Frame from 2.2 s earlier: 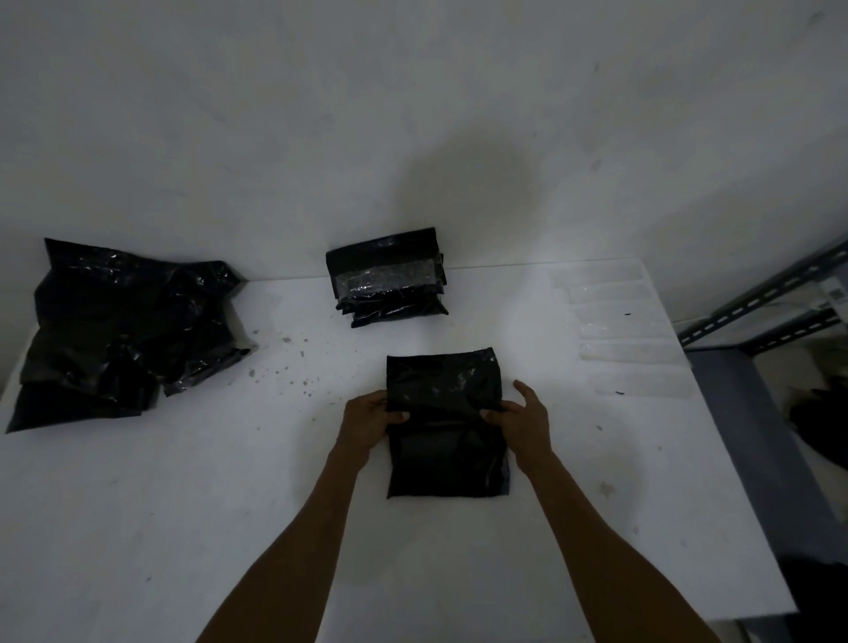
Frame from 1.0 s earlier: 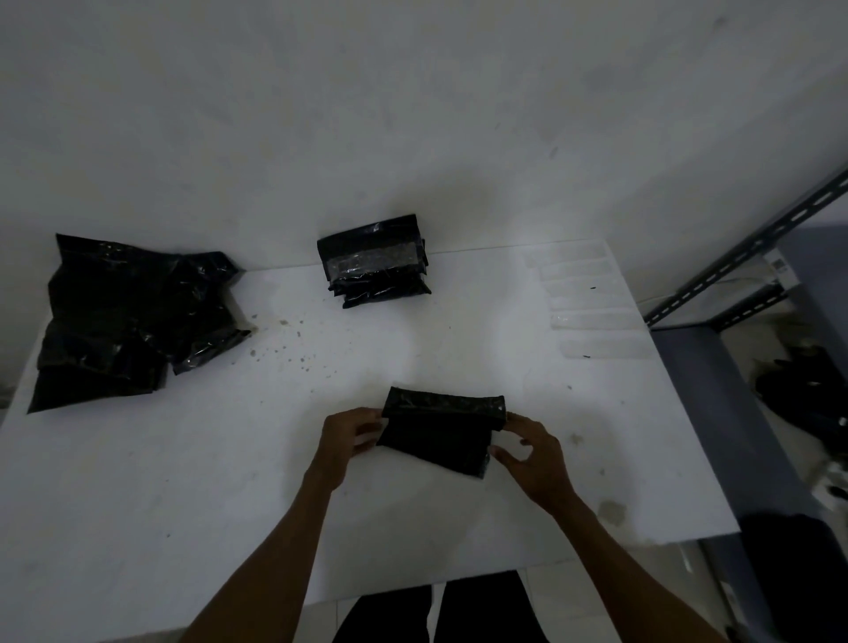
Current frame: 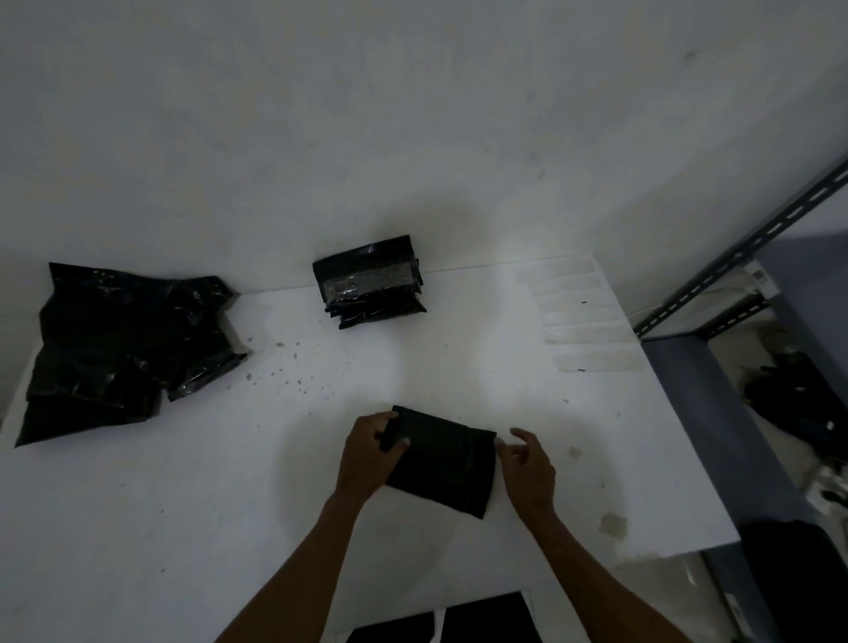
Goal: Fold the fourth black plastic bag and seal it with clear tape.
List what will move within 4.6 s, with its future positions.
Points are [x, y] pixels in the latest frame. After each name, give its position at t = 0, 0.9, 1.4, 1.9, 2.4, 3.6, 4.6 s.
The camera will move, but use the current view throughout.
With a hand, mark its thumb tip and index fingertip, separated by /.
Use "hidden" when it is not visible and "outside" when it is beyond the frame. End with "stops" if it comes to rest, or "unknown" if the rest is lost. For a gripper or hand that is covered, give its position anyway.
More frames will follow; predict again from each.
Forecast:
black plastic bag: [440, 460] [443, 443] [445, 435] [446, 434] [444, 434] [443, 431] [440, 421]
left hand: [404, 444]/[397, 420] [395, 419]/[395, 405] [391, 411]/[390, 398] [394, 407]/[389, 395] [387, 393]/[377, 384] [425, 442]/[407, 402] [428, 443]/[409, 402]
right hand: [498, 444]/[505, 435] [478, 402]/[490, 395] [490, 393]/[493, 387] [494, 390]/[497, 383] [494, 388]/[502, 382] [455, 453]/[465, 412] [451, 445]/[458, 406]

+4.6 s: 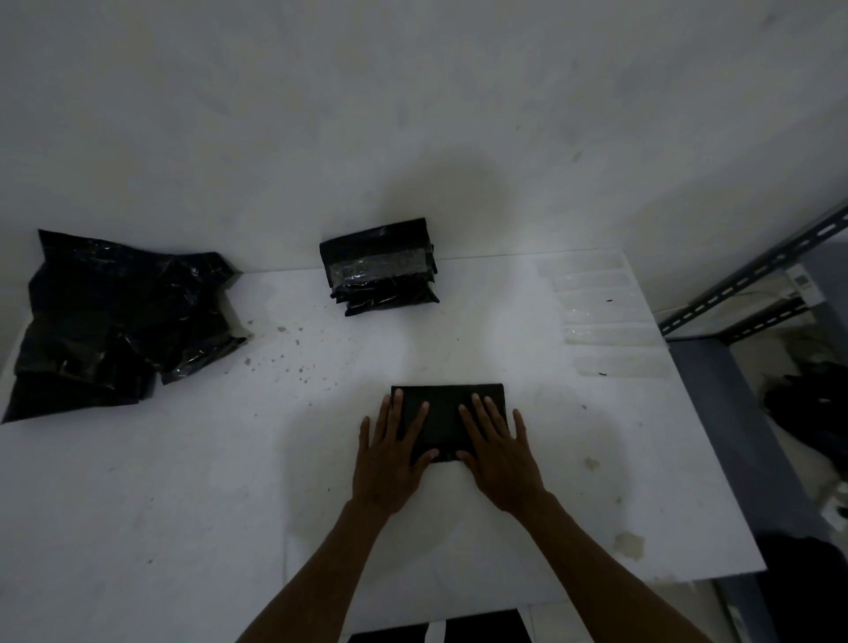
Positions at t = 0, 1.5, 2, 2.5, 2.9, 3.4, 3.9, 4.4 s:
black plastic bag: [448, 422] [449, 418] [445, 418] [453, 409] [450, 397] [446, 391] [449, 392] [443, 398]
left hand: [434, 445]/[415, 399] [419, 427]/[385, 406] [421, 444]/[387, 412] [418, 438]/[394, 401] [414, 416]/[389, 384] [402, 409]/[379, 375] [403, 367]/[398, 364] [406, 385]/[416, 360]
right hand: [459, 448]/[468, 406] [480, 428]/[522, 389] [464, 458]/[472, 401] [466, 448]/[464, 399] [466, 442]/[460, 388] [473, 415]/[468, 385] [480, 376]/[467, 366] [479, 398]/[469, 377]

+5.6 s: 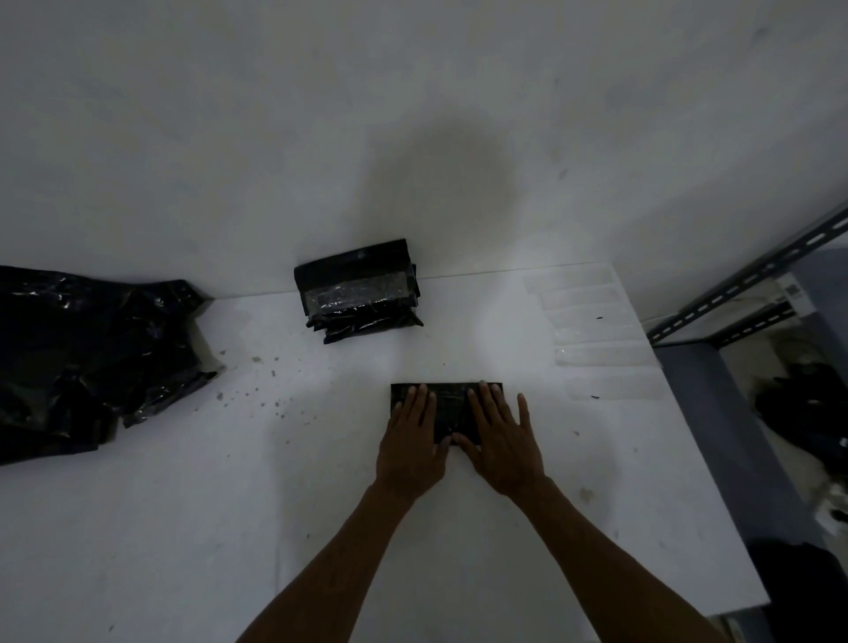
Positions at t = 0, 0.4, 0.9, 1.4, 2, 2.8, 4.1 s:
black plastic bag: [448, 411] [462, 401] [487, 386] [488, 386] [488, 386] [489, 384] [479, 380]
clear tape strip: [603, 354] [603, 354] [603, 354] [600, 366] [589, 350] [499, 323] [480, 355]
left hand: [443, 439]/[427, 403] [455, 420]/[447, 388] [477, 403]/[471, 372] [477, 405]/[470, 371] [481, 402]/[470, 369] [448, 341]/[463, 366] [438, 368]/[445, 385]
right hand: [459, 432]/[480, 397] [477, 420]/[496, 390] [603, 366]/[612, 358] [659, 367]/[665, 376] [642, 341]/[641, 358] [548, 296]/[557, 307] [522, 339]/[524, 337]

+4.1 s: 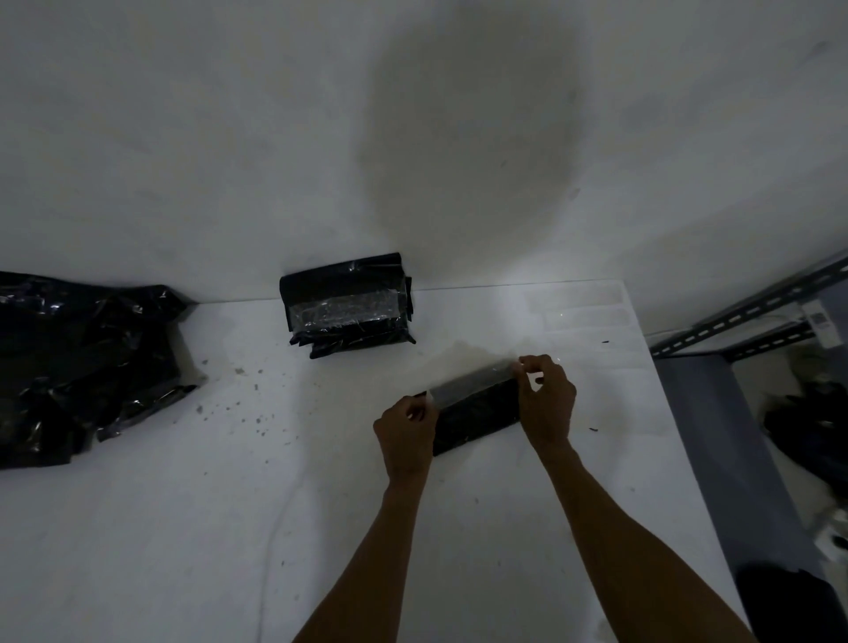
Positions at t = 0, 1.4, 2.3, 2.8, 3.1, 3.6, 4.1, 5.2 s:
clear tape strip: [473, 383] [465, 390] [459, 394] [464, 394] [470, 396] stops
left hand: [427, 396]/[433, 414] [412, 398]/[397, 395] [437, 402]/[436, 391] [429, 401]/[420, 392] [433, 406]/[424, 395] [432, 401]/[420, 380] [454, 431]/[453, 391] [453, 433]/[450, 395]
right hand: [520, 367]/[521, 366] [523, 385]/[536, 374] [481, 406]/[475, 386] [503, 403]/[502, 391] [507, 412]/[506, 401] [510, 416]/[513, 396] [506, 428]/[516, 396] [500, 431]/[501, 395]

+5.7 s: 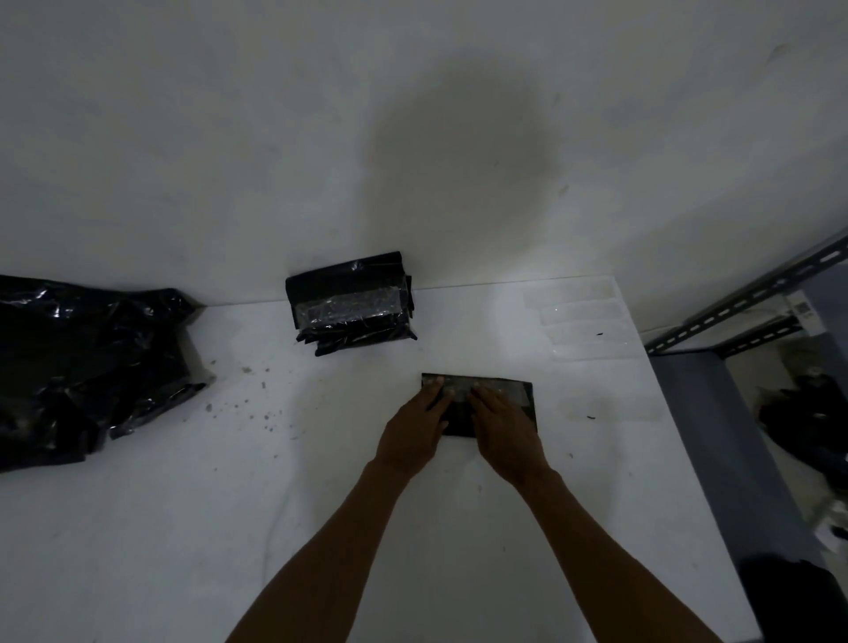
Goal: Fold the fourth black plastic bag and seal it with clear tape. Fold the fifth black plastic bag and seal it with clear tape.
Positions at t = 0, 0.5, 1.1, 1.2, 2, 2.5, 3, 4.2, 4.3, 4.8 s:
black plastic bag: [477, 404] [474, 404] [468, 389] [472, 371] [458, 305] stops
clear tape strip: [477, 390] [473, 390] [468, 375] [472, 357] [458, 292] stops
black plastic bag: [53, 349] [53, 349] [53, 349] [53, 349] [53, 349] [53, 349] [80, 347] [384, 428] [418, 432] [436, 440]
left hand: [443, 431]/[448, 395] [388, 420]/[385, 388] [348, 415]/[334, 382] [348, 415]/[334, 382] [349, 413]/[334, 381] [340, 418]/[329, 385] [143, 388]/[99, 362] [398, 470]/[394, 460] [409, 459]/[399, 444] [418, 464]/[405, 430]
right hand: [483, 423]/[477, 398] [454, 433]/[465, 380] [448, 419]/[456, 362] [451, 394]/[463, 343] [459, 339]/[451, 294] [368, 417]/[385, 381] [335, 426]/[359, 390] [419, 445]/[439, 421] [452, 445]/[481, 417] [448, 477]/[460, 439]

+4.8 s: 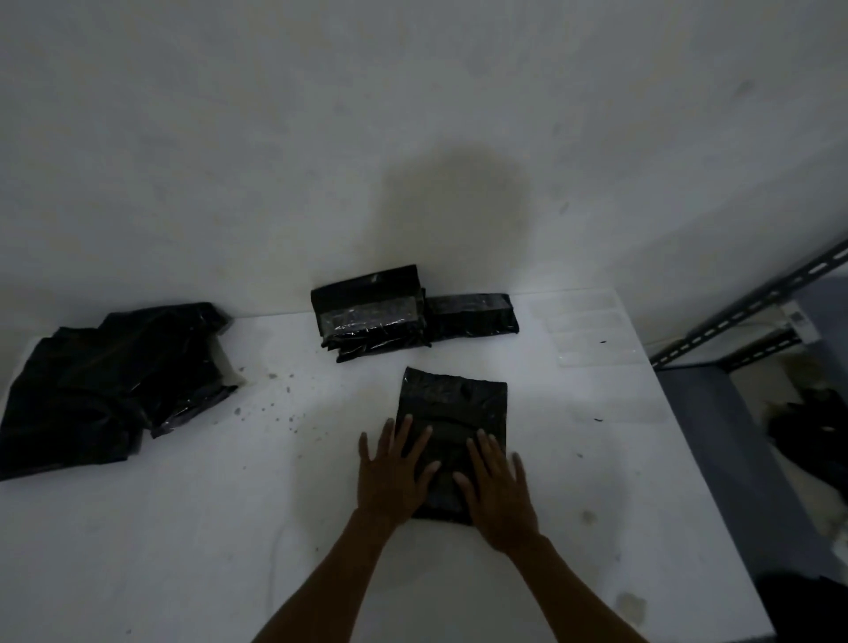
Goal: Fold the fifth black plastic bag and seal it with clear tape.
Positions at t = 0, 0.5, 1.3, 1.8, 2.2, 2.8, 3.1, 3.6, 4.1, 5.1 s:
left hand: [434, 462]/[421, 432] [438, 445]/[420, 401] [408, 382]/[390, 369] [405, 388]/[396, 372] [418, 441]/[388, 419] [429, 449]/[396, 423] [430, 413]/[411, 387] [403, 386]/[402, 383] [410, 380]/[408, 375] [432, 455]/[396, 449]
right hand: [463, 474]/[474, 439] [483, 431]/[490, 398] [493, 396]/[509, 389] [489, 417]/[509, 406] [485, 449]/[516, 439] [496, 444]/[513, 422] [493, 409]/[500, 398] [499, 384]/[502, 380] [500, 379]/[500, 376] [477, 455]/[525, 451]

